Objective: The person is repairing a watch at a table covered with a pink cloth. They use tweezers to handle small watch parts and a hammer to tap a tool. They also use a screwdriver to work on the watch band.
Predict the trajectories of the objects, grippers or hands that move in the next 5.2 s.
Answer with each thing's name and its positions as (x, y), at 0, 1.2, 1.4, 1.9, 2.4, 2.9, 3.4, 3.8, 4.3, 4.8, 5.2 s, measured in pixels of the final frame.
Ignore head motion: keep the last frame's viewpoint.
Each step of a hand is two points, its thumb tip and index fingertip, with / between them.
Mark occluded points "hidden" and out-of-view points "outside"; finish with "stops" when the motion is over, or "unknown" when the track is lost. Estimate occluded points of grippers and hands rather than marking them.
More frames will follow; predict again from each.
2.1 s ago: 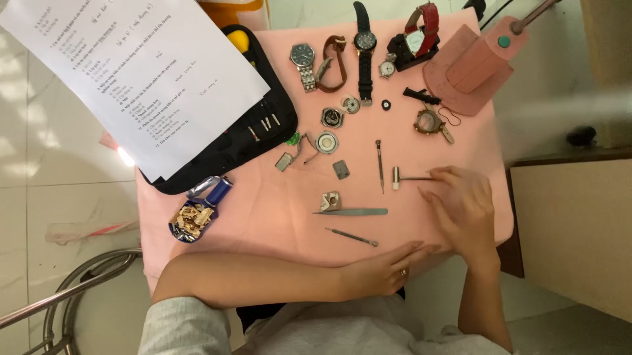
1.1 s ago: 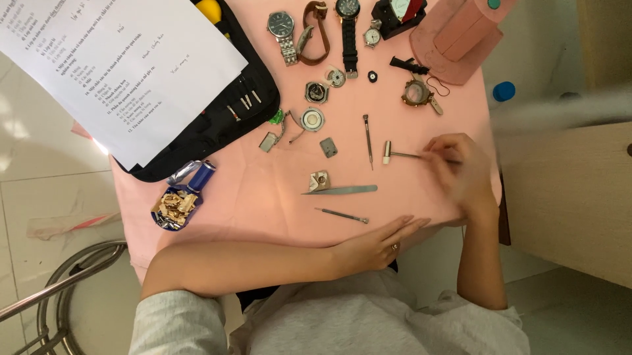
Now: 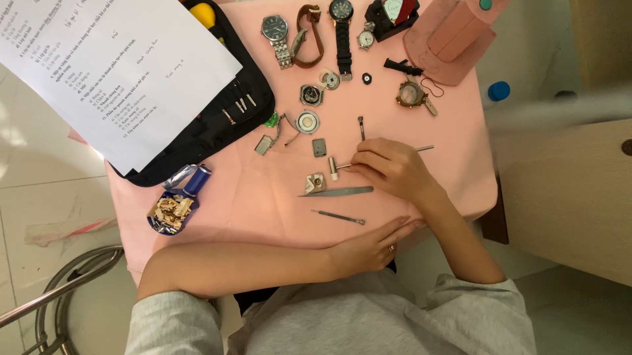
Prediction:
metal tweezers: (339, 191) (366, 168) (362, 189) (353, 189) (402, 128) (434, 113) (349, 179) (356, 175) (419, 110) (375, 169) (344, 184)
square metal plate: (315, 182) (315, 182) (315, 182) (315, 183) (362, 118) (382, 97) stops
small watch movement piece: (318, 182) (318, 182) (318, 182) (318, 182) (318, 182) (318, 182) (313, 181) (319, 173) (387, 95) stops
right hand: (348, 164)/(353, 161) (368, 170)/(361, 160) (362, 189)/(365, 186) (351, 186)/(356, 188) (403, 127)/(398, 140) (438, 111)/(435, 117) (348, 182)/(358, 177) (349, 176)/(354, 172) (415, 114)/(419, 114) (367, 169)/(368, 165) (341, 186)/(349, 182)

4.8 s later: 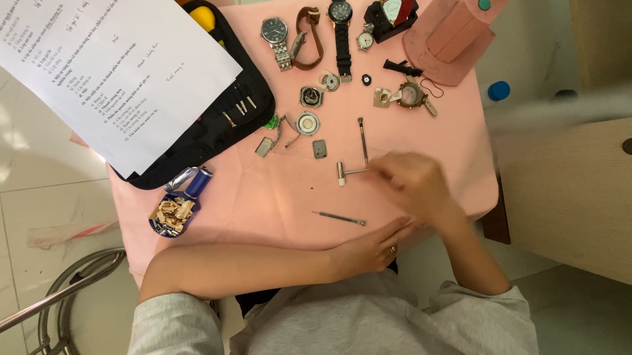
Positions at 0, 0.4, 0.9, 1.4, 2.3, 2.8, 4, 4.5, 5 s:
metal tweezers: (375, 170) (344, 185) (338, 185) (338, 183) (335, 182) (335, 181) (306, 189) (195, 206) (237, 167)
tiny dark watch part: (312, 187) (312, 187) (306, 185) (308, 187) (306, 184) (305, 183) (278, 191) hidden hidden
right hand: (367, 170)/(367, 166) (341, 187)/(349, 183) (336, 184)/(343, 185) (337, 183)/(345, 181) (335, 181)/(342, 179) (333, 180)/(341, 181) (304, 185)/(314, 186) (182, 216)/(195, 208) (234, 164)/(239, 149)

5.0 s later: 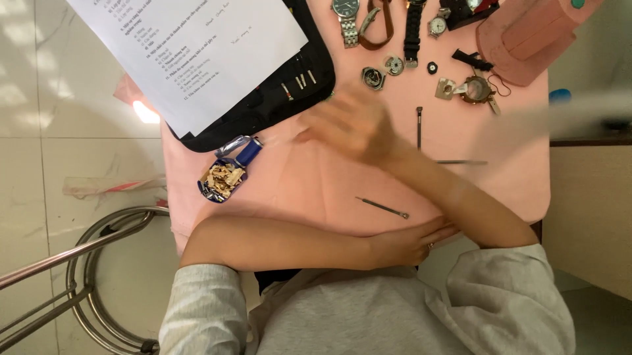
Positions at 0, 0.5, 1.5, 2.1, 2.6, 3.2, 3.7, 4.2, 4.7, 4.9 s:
metal tweezers: (296, 137) (404, 62) (391, 85) (406, 87) (406, 83) (415, 77) (418, 73) (417, 73) (411, 74) (409, 76)
round silver case back: (360, 104) (360, 104) (360, 104) (371, 104) (379, 102) (386, 96) (391, 90) stops
left hand: (422, 242)/(427, 241) (405, 243)/(426, 234) (418, 241)/(430, 229) (417, 244)/(430, 233) (417, 241)/(428, 229) (413, 242)/(428, 232) (420, 241)/(431, 227) (416, 243)/(427, 231) stops
right hand: (294, 134)/(301, 119) (378, 65)/(411, 60) (368, 90)/(396, 80) (384, 96)/(411, 85) (387, 87)/(416, 79) (390, 80)/(421, 74) (393, 76)/(423, 74) (395, 75)/(424, 73) (390, 75)/(417, 75) (388, 78)/(411, 75)

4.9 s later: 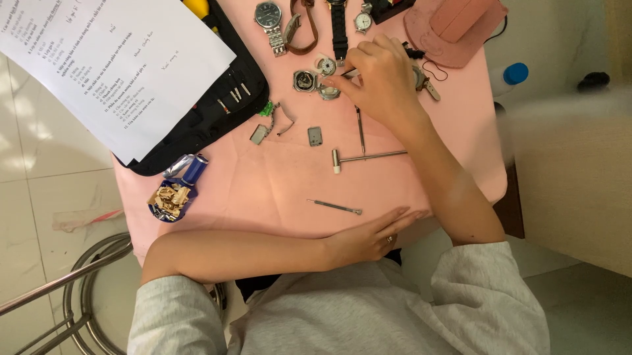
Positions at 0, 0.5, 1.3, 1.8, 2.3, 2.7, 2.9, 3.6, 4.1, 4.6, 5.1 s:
metal tweezers: (345, 73) (341, 70) (312, 102) (311, 101) (306, 102) (305, 102) (305, 103) (304, 107) (305, 111) (307, 83) (318, 63)
open watch case with dark movement: (305, 81) (300, 84) (299, 84) (300, 83) (298, 83) (296, 82) (297, 81) (301, 90) (307, 97) (304, 91) (311, 81)
right hand: (323, 78)/(347, 72) (320, 75)/(349, 67) (296, 126)/(293, 77) (319, 98)/(305, 79) (315, 98)/(305, 77) (312, 101)/(303, 77) (316, 100)/(303, 79) (306, 109)/(305, 81) (310, 115)/(308, 87) (300, 89)/(306, 83) (308, 72)/(326, 89)

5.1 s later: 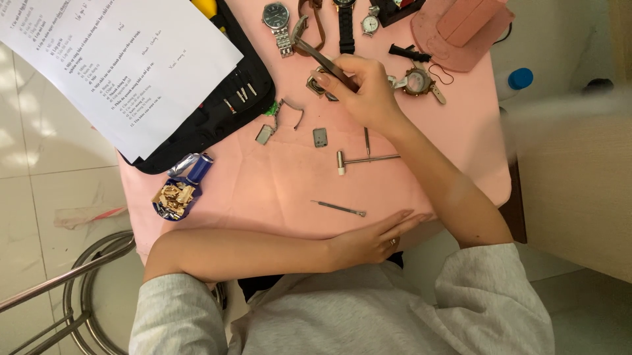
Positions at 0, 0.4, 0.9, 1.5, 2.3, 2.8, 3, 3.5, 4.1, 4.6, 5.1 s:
metal tweezers: (327, 65) (331, 59) (335, 42) (330, 51) (302, 91) (305, 96) stops
right hand: (316, 74)/(334, 91) (319, 70)/(329, 87) (327, 59)/(339, 82) (321, 68)/(353, 91) (314, 76)/(310, 76) (309, 93)/(310, 79) (307, 95)/(312, 82) (313, 92)/(312, 78) (312, 100)/(308, 75) stops

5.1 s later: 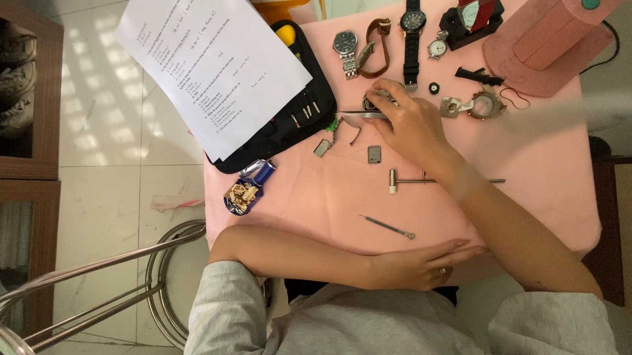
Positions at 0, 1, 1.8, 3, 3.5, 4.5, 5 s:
metal tweezers: (366, 114) (368, 114) (373, 113) (368, 110) (363, 119) (378, 127) (393, 115)
metal watch band clasp: (337, 132) (337, 132) (337, 132) (337, 132) (337, 135) (336, 151) (338, 151)
left hand: (435, 266)/(453, 264) (433, 267)/(446, 263) (434, 269)/(447, 262) (420, 268)/(442, 262) (427, 270)/(443, 261) (426, 266)/(448, 263) (428, 273)/(447, 264)
right hand: (371, 120)/(369, 97) (368, 115)/(369, 96) (370, 114)/(368, 96) (368, 104)/(376, 101) (363, 114)/(371, 112) (373, 125)/(386, 121) (385, 115)/(393, 108)

